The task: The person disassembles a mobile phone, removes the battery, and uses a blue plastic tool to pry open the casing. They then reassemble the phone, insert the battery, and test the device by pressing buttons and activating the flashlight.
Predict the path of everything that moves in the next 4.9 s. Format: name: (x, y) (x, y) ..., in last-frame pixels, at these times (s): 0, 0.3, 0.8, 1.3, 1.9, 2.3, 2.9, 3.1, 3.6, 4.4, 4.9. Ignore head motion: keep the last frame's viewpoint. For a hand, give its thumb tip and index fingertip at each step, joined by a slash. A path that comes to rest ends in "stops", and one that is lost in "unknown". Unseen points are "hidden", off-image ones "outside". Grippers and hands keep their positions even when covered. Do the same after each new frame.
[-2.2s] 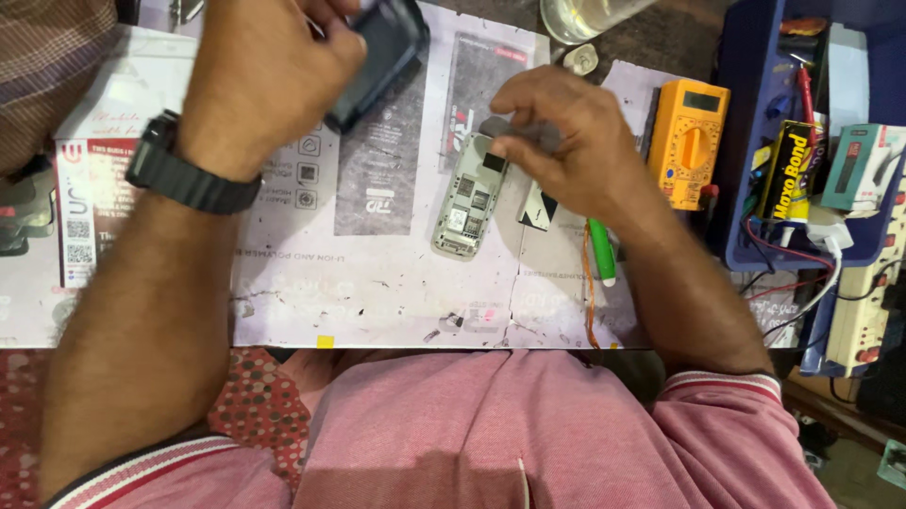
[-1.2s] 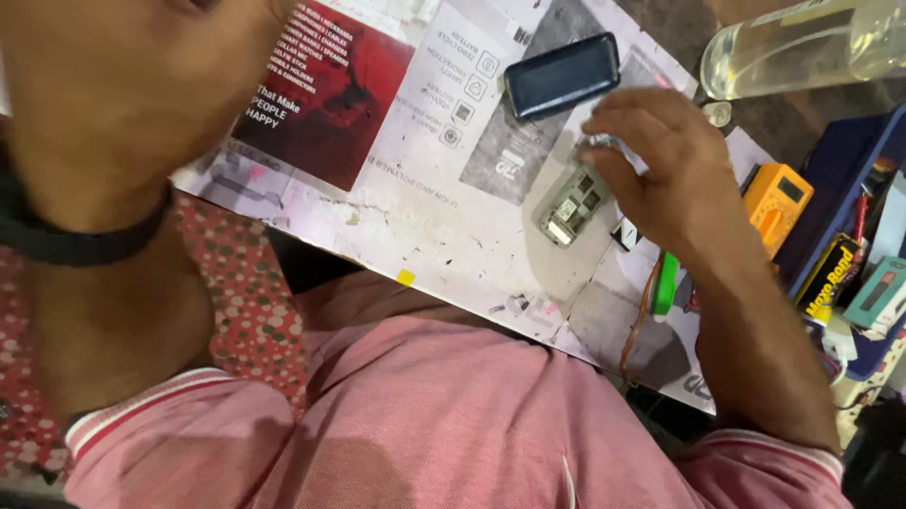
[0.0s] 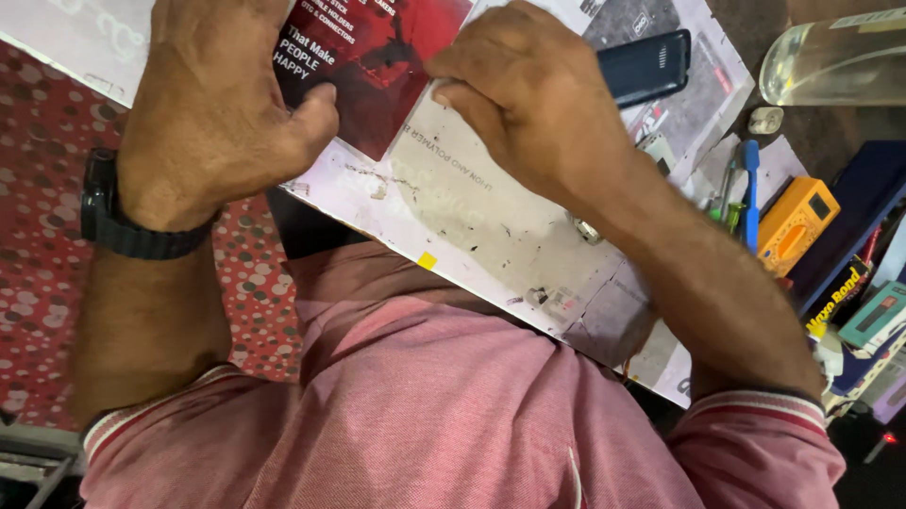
dark blue phone back cover: (634, 72) (634, 72) (634, 72) (634, 72) (634, 72) (634, 72) (634, 72) (634, 72) (656, 81) (669, 60) (657, 7)
blue toothbrush: (750, 198) (750, 198) (750, 198) (750, 198) (750, 198) (750, 198) (750, 198) (750, 198) (750, 198) (750, 198) (777, 249)
left hand: (314, 95)/outside (304, 96)/outside (313, 104)/(306, 3) (310, 108)/outside (301, 104)/(304, 25) (309, 97)/(315, 37) (320, 82)/(333, 57) (354, 80)/(349, 61) (645, 98)/(599, 43) (671, 38)/(680, 70) (642, 10)/(656, 23)
right hand: (450, 96)/(451, 74) (412, 88)/(417, 72) (493, 128)/(516, 115) (390, 97)/(385, 73) (488, 111)/(490, 105) (594, 120)/(592, 111) (648, 146)/(649, 134) (654, 177)/(676, 173) (706, 208)/(742, 191) (773, 233)/(794, 224) (784, 294)/(807, 284)

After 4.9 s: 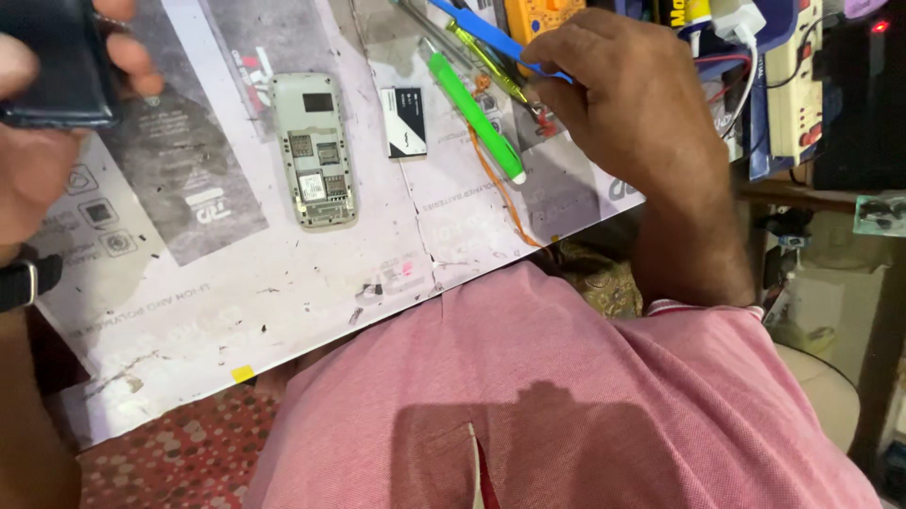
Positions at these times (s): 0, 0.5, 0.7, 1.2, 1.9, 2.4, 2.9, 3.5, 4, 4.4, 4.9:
dark blue phone back cover: (54, 49) (115, 51) (62, 76) (5, 92) (41, 86) (31, 66) (28, 78) (38, 94) (47, 101) (50, 97) (55, 85)
blue toothbrush: (503, 41) (519, 16) (334, 35) (183, 51) (176, 107) (199, 135) (205, 110) (202, 1) (196, 34) outside (210, 117)
left hand: (36, 77)/(104, 39) outside outside outside outside outside/(91, 11) outside/(94, 63) outside/(100, 46) outside/(106, 62) outside/(106, 49) outside/(124, 70)
right hand: (540, 84)/(540, 57) (523, 50)/(537, 31) (405, 79)/(348, 38) (274, 79)/(151, 54) (234, 116)/(131, 120) (255, 148)/(177, 147) (277, 128)/(176, 124) (283, 34)/(189, 7) (278, 54)/(180, 36) (287, 19)/outside (290, 115)/(196, 122)

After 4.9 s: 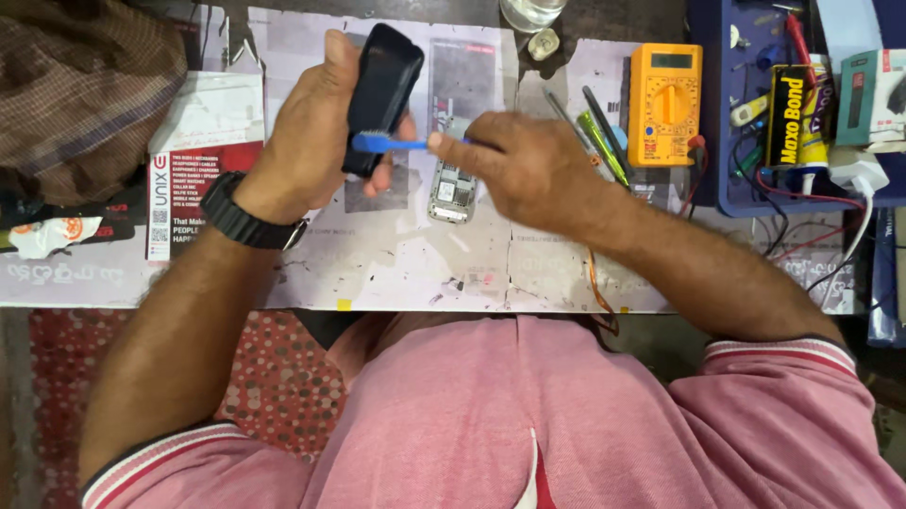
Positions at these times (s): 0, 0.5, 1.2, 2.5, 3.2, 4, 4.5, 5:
dark blue phone back cover: (381, 99) (375, 105) (363, 105) (365, 111) (370, 113) (313, 107) (283, 104) (283, 104)
keypad mobile phone: (456, 173) (456, 173) (456, 173) (456, 173) (456, 173) (456, 173) (456, 159) (453, 118)
black and white phone battery: (521, 178) (521, 178) (521, 178) (521, 178) (521, 178) (521, 178) (514, 169) (521, 122)
blue toothbrush: (433, 144) (439, 84) (443, 71) (432, 84) (444, 78) (556, 148) (555, 172) (554, 204)
left hand: (329, 31)/(407, 102) (321, 37)/(416, 81) (294, 39)/(411, 79) (375, 145)/(432, 98) (381, 158)/(430, 112) (351, 142)/(301, 119) (469, 180)/(424, 119) (474, 115)/(473, 112)
right hand: (487, 153)/(434, 139) (482, 103)/(448, 73) (488, 89)/(459, 62) (481, 123)/(458, 77) (478, 118)/(465, 69) (555, 190)/(560, 162) (508, 191)/(517, 143) (546, 111)/(564, 119)

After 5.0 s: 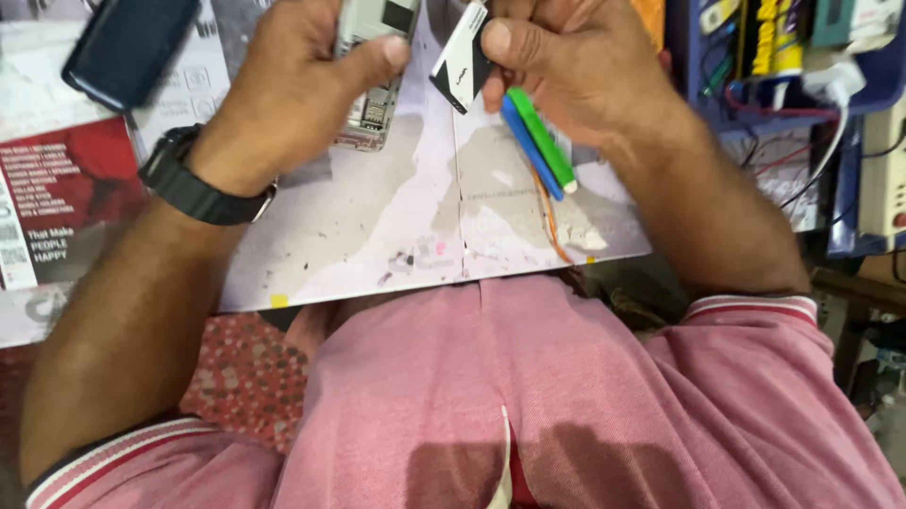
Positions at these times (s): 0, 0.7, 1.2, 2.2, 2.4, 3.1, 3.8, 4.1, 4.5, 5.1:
keypad mobile phone: (374, 65) (318, 45) (329, 53) (332, 29) (338, 32) outside (343, 0) (348, 3) (354, 5) (362, 8)
black and white phone battery: (464, 58) (381, 39) (357, 53) (354, 56) (362, 66) hidden hidden hidden hidden hidden
left hand: (404, 48)/(403, 44) outside outside/(404, 18) outside outside outside (337, 2)/outside (339, 7)/(342, 2) (342, 12)/(333, 19) (343, 21)/(354, 4)
right hand: (494, 39)/(516, 48) (418, 33)/outside (389, 36)/(388, 10) (371, 55)/(391, 19) (376, 41)/(397, 30) (388, 54)/(384, 33) (398, 48)/(395, 39) (402, 47)/(398, 39) (406, 49)/(394, 37) (413, 42)/(391, 33)

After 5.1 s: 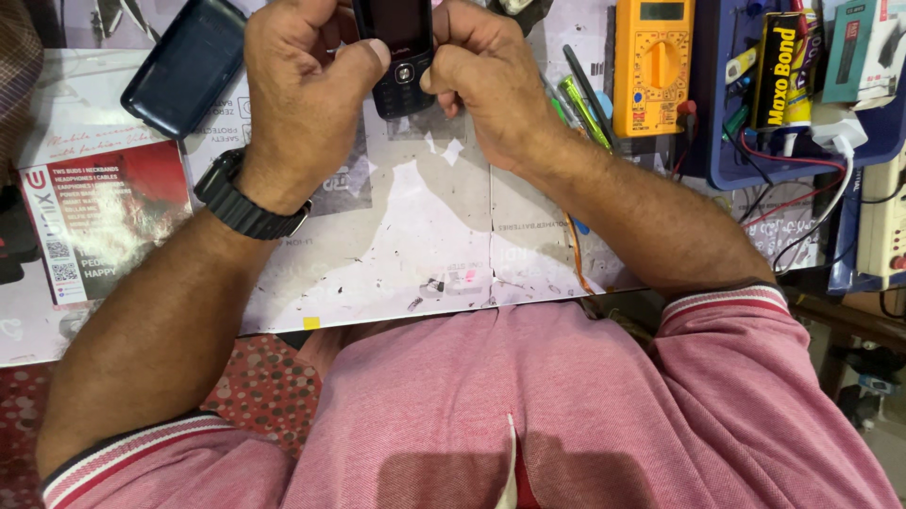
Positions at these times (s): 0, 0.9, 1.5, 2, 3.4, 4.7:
right hand: (435, 69)/(415, 59) (433, 66)/(430, 68) (432, 70)/(438, 71) (433, 68)/(440, 72) (429, 75)/(411, 62) (428, 74)/(409, 62)

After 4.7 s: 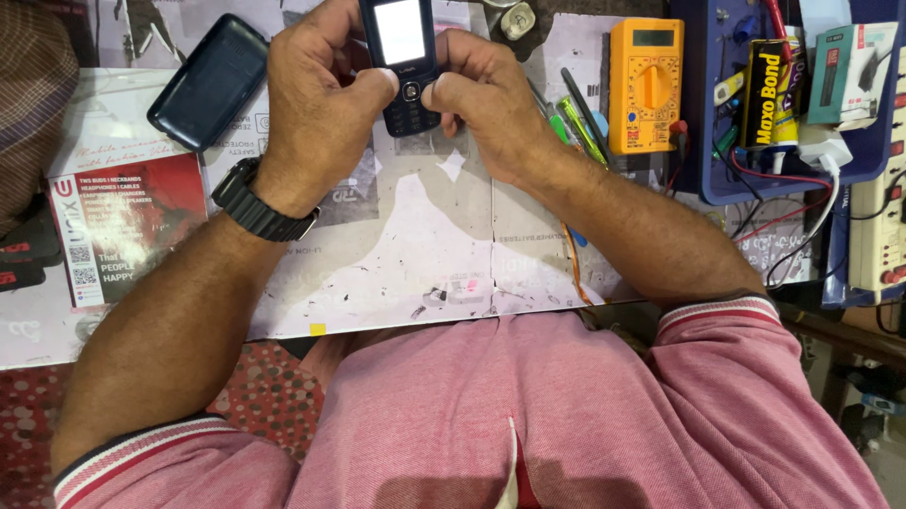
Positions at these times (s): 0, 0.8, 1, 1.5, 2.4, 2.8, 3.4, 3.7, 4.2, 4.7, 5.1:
keypad mobile phone: (405, 59) (405, 60) (405, 61) (406, 61) (405, 57) (401, 50) (381, 28) (395, 62) (394, 44) (400, 50) (398, 39)
left hand: (384, 70)/(395, 46) (386, 70)/(397, 48) (387, 71)/(395, 47) (387, 71)/(394, 50) (396, 73)/(398, 43) (404, 67)/(400, 21) (396, 31)/(409, 8) (381, 23)/(439, 37) (390, 48)/(396, 18) (391, 71)/(402, 34) (398, 62)/(393, 1)
right hand: (434, 92)/(416, 81) (432, 93)/(419, 84) (433, 95)/(420, 86) (434, 92)/(420, 86) (431, 91)/(420, 79) (426, 96)/(430, 92) (403, 115)/(412, 62) (413, 111)/(417, 54) (410, 117)/(418, 89) (438, 73)/(432, 66) (421, 86)/(420, 80)

